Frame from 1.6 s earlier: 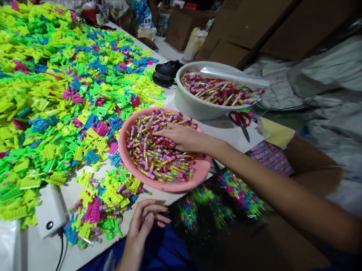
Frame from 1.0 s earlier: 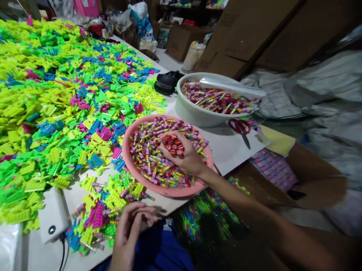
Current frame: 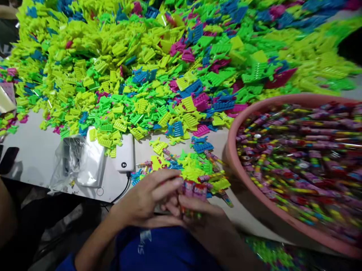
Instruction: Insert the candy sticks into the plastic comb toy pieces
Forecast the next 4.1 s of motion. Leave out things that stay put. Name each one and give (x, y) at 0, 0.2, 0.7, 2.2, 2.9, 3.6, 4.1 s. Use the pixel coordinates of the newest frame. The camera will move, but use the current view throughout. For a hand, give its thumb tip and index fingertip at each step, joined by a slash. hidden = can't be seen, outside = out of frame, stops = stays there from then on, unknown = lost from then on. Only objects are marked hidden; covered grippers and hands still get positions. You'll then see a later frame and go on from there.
bunch of red-capped candy sticks: (205, 185) (195, 179) (200, 178) (214, 198) (226, 206) (225, 217) (213, 217)
yellow plastic comb toy: hidden hidden hidden (114, 114) (162, 185) (168, 185) (167, 187)
left hand: (182, 228)/(182, 181) (176, 204)/(169, 158) (180, 194)/(179, 174) (113, 120)/(108, 111) (160, 182)/(154, 171) (167, 186)/(169, 176) (165, 193)/(176, 183)

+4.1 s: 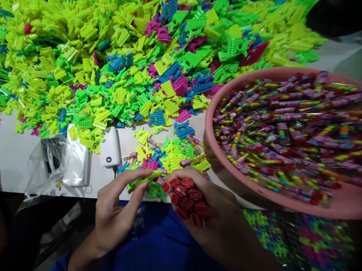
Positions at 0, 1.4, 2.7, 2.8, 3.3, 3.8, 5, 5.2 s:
bunch of red-capped candy sticks: (188, 200) (208, 194) (207, 203) (206, 203) (207, 201) (208, 209) (207, 214) (210, 215)
yellow plastic comb toy: (145, 178) (156, 188) (154, 184) (153, 183) (152, 188) (150, 189) (146, 191) (145, 191)
red-capped candy stick: (163, 184) (173, 197) (168, 199) (167, 198) (167, 202) (165, 202) (163, 207) (164, 207)
left hand: (145, 184)/(152, 173) (157, 198)/(151, 195) (154, 192)/(150, 189) (154, 192)/(149, 188) (152, 196)/(146, 194) (149, 196)/(143, 199) (150, 203)/(134, 201) (148, 197)/(133, 198)
right hand: (180, 199)/(165, 180) (167, 194)/(173, 194) (167, 203)/(175, 199) (167, 204)/(174, 199) (165, 205)/(175, 201) (166, 210)/(173, 204) (166, 218)/(171, 208) (167, 221)/(173, 210)

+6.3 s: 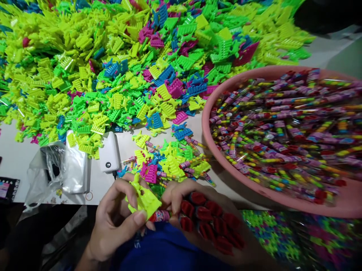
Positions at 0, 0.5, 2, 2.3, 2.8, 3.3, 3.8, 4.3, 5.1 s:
bunch of red-capped candy sticks: (210, 221) (202, 214) (193, 226) (202, 211) (213, 226) (204, 222) (211, 226) (203, 229) (200, 232)
yellow plastic comb toy: (146, 201) (143, 194) (141, 197) (132, 190) (139, 198) (137, 196) (136, 202) (133, 200) (137, 215)
red-capped candy stick: (162, 216) (160, 205) (161, 210) (163, 198) (165, 203) (161, 204) (160, 210) (158, 206) (158, 218)
left hand: (149, 210)/(134, 208) (138, 204)/(132, 205) (154, 202)/(137, 186) (141, 191)/(127, 173) (148, 198)/(134, 180) (146, 198)/(131, 180) (149, 204)/(128, 187) (144, 199)/(121, 188) (147, 221)/(142, 204)
right hand: (168, 228)/(173, 216) (166, 217)/(166, 206) (161, 225)/(161, 212) (166, 212)/(168, 199) (164, 212)/(174, 207) (166, 213)/(169, 204) (158, 217)/(171, 211) (160, 215)/(160, 214) (162, 237)/(160, 221)

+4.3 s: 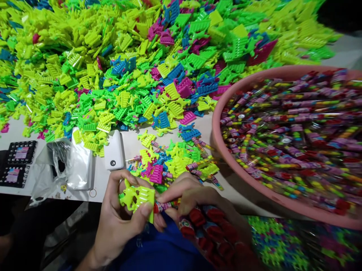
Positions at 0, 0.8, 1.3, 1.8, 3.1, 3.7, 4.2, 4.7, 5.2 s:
bunch of red-capped candy sticks: (214, 233) (210, 236) (208, 239) (208, 237) (213, 245) (200, 252) (212, 259) outside (206, 266)
yellow plastic comb toy: (139, 199) (143, 214) (141, 217) (141, 216) (141, 224) (137, 216) (135, 211) (138, 218) (142, 218)
red-capped candy stick: (166, 206) (164, 218) (163, 221) (163, 221) (164, 226) (159, 219) (168, 215) (164, 220) (163, 219)
left hand: (151, 199)/(127, 187) (153, 221)/(148, 203) (150, 224)/(157, 215) (149, 224)/(155, 211) (146, 227)/(154, 217) (141, 220)/(150, 214) (136, 213)/(141, 209) (134, 219)/(146, 217) (136, 218)/(150, 218)
right hand: (167, 216)/(168, 215) (168, 238)/(167, 222) (166, 250)/(166, 226) (165, 246)/(165, 225) (167, 249)/(170, 234) (164, 238)/(158, 228) (192, 237)/(174, 233) (191, 246)/(174, 243) (185, 238)/(172, 240)

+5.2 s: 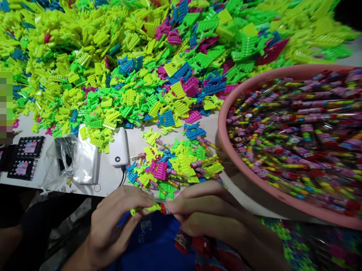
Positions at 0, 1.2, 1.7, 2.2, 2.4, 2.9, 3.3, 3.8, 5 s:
bunch of red-capped candy sticks: (209, 251) hidden (181, 246) (196, 241) (201, 239) (187, 226) (178, 204) (175, 241) (198, 224)
yellow plastic comb toy: (147, 209) (148, 218) (147, 210) (143, 207) (144, 216) (143, 208) (142, 201) (142, 195) (142, 189)
red-capped candy stick: (168, 209) hidden (164, 209) (166, 222) (167, 228) (161, 222) (157, 218) (152, 213) (159, 201)
left hand: (141, 209)/(155, 208) (148, 220)/(158, 219) (143, 215)/(154, 212) (141, 220)/(156, 215) (141, 225)/(155, 232) (137, 224)/(153, 224) (142, 203)/(147, 187) (146, 182)/(147, 173) (145, 175)/(146, 172)

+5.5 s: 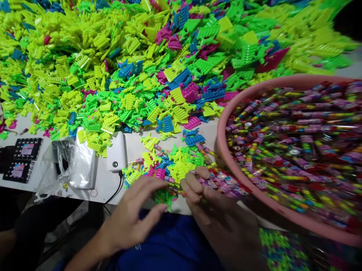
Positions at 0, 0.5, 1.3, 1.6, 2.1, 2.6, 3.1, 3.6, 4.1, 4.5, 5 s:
bunch of red-capped candy sticks: (223, 184) (241, 190) (227, 199) (210, 193) (214, 202) (232, 220) (233, 229) (235, 222) (231, 205) (226, 209) (203, 202)
yellow and blue plastic comb toy pair: hidden hidden hidden (107, 116) (146, 182) (149, 194) (150, 208) (156, 215) (153, 206) (151, 205) (148, 191)
left hand: (163, 202)/(170, 184) (184, 186)/(179, 161) (130, 106)/(137, 91) (112, 117)/(101, 108) (152, 190)/(141, 168) (158, 197)/(149, 185) (161, 213)/(166, 204) (168, 227)/(170, 213) (165, 218)/(156, 194) (164, 217)/(154, 196) (150, 184)/(147, 175)
right hand: (200, 185)/(198, 180) (202, 177)/(205, 191) (194, 189)/(190, 193) (183, 189)/(180, 185) (175, 192)/(177, 190) (183, 199)/(187, 195) (199, 223)/(189, 208) (188, 225)/(190, 223) (176, 214)/(191, 214) (180, 213)/(193, 219) (177, 202)/(182, 200)

